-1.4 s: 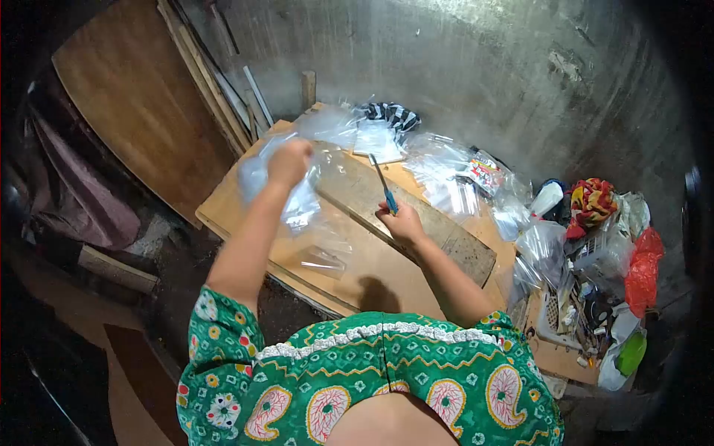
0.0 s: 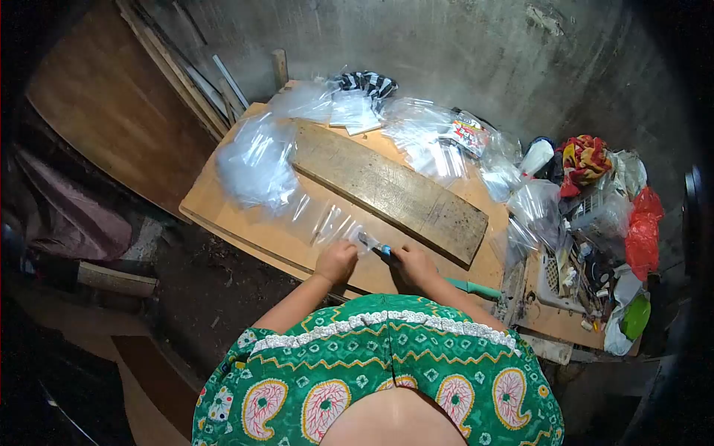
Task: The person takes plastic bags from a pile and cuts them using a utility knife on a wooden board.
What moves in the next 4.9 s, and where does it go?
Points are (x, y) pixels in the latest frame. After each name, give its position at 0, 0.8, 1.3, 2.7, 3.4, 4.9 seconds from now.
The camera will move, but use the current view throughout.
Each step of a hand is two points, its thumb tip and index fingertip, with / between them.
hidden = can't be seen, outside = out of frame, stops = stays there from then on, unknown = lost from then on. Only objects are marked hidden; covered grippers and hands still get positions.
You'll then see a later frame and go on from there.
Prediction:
blue-handled utility knife: (379, 248) (385, 248) (353, 223) (413, 194) (453, 200) (396, 225)
clear plastic bag: (329, 224) (328, 233) (329, 235) (258, 153) hidden hidden
clear plastic bag: hidden hidden hidden hidden (422, 152) (339, 213)
left hand: (357, 258)/(352, 256) (366, 259)/(333, 224) (375, 274)/(345, 237) (239, 155)/(240, 155) (422, 177)/(428, 175) (332, 219)/(330, 218)
right hand: (396, 264)/(393, 252) (401, 260)/(400, 255) (368, 234)/(367, 228) (420, 202)/(419, 193) (455, 216)/(459, 206) (404, 233)/(402, 222)

